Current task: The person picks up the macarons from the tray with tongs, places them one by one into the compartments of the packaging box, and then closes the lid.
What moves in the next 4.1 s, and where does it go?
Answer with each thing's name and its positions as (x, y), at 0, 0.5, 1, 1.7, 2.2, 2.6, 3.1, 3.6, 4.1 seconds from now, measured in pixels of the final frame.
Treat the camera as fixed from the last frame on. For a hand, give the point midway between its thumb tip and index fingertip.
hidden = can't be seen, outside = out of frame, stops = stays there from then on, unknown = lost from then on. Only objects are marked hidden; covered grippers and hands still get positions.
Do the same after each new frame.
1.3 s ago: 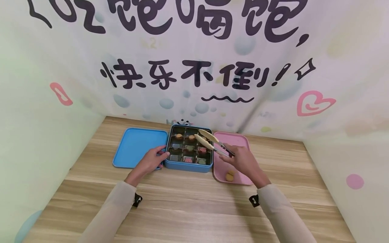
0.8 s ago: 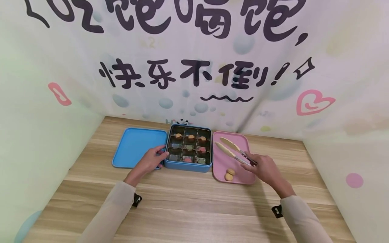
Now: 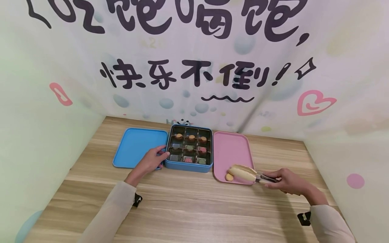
metal tongs with cream tips: (261, 178) (260, 177) (256, 170) (238, 158) (219, 152) (204, 150) (201, 152) (203, 149) (222, 150)
small orange macaron: (230, 171) (230, 169) (227, 159) (210, 144) (193, 137) (180, 137) (178, 140) (176, 145) (176, 145)
right hand: (262, 179) (261, 178) (256, 171) (236, 160) (218, 155) (205, 153) (201, 153) (204, 153) (221, 154)

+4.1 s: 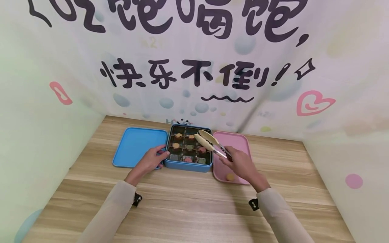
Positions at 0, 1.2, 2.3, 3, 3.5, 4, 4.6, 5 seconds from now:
metal tongs with cream tips: (221, 150) (260, 177) (258, 176) (244, 164) (229, 155) (213, 156) (206, 155) (206, 155)
small orange macaron: (230, 177) (230, 177) (228, 170) (215, 154) (200, 146) (184, 149) (177, 150) (178, 157)
right hand: (220, 154) (259, 178) (255, 177) (241, 165) (225, 159) (210, 157) (201, 156) (201, 156)

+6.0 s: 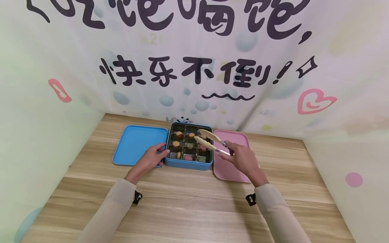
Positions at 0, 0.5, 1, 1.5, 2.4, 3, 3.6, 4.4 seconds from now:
metal tongs with cream tips: (224, 148) (242, 146) (259, 151) (270, 159) (272, 164) (271, 165) stops
left hand: (167, 146) (167, 146) (167, 146) (167, 146) (167, 146) (167, 146) (167, 146) (129, 135)
right hand: (220, 152) (239, 151) (255, 153) (266, 160) (268, 166) (268, 167) (259, 153) (187, 138)

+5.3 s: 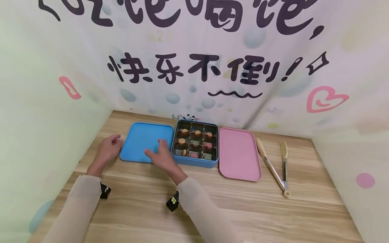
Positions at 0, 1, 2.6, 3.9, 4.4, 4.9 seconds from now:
blue square box lid: (147, 142) (146, 142) (140, 136) (155, 130) (165, 132) (177, 132)
right hand: (152, 143) (156, 143) (163, 139) (179, 134) (190, 134) (201, 135)

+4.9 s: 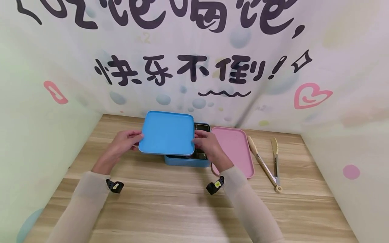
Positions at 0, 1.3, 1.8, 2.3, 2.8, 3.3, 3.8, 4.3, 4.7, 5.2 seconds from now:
blue square box lid: (168, 134) (182, 122) (184, 116) (188, 119) (190, 123) (189, 126) (189, 129) (191, 131) (191, 134) (190, 138)
left hand: (143, 134) (156, 121) (154, 114) (162, 118) (170, 119) (169, 121) (173, 126) (176, 128) (177, 138) (174, 147)
right hand: (192, 135) (207, 123) (212, 118) (212, 120) (210, 125) (209, 126) (207, 130) (208, 134) (207, 139) (205, 146)

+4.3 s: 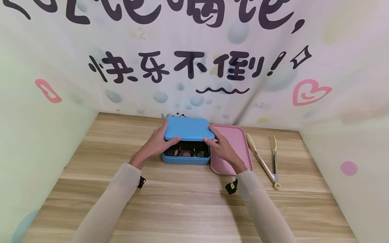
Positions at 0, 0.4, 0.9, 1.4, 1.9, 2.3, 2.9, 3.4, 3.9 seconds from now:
blue square box lid: (188, 129) (189, 132) (188, 136) stops
left hand: (174, 127) (174, 137) (172, 145) (171, 147) unknown
right hand: (206, 132) (205, 137) (204, 144) (203, 149) (203, 150) (203, 150) (203, 150) (208, 131) (204, 125)

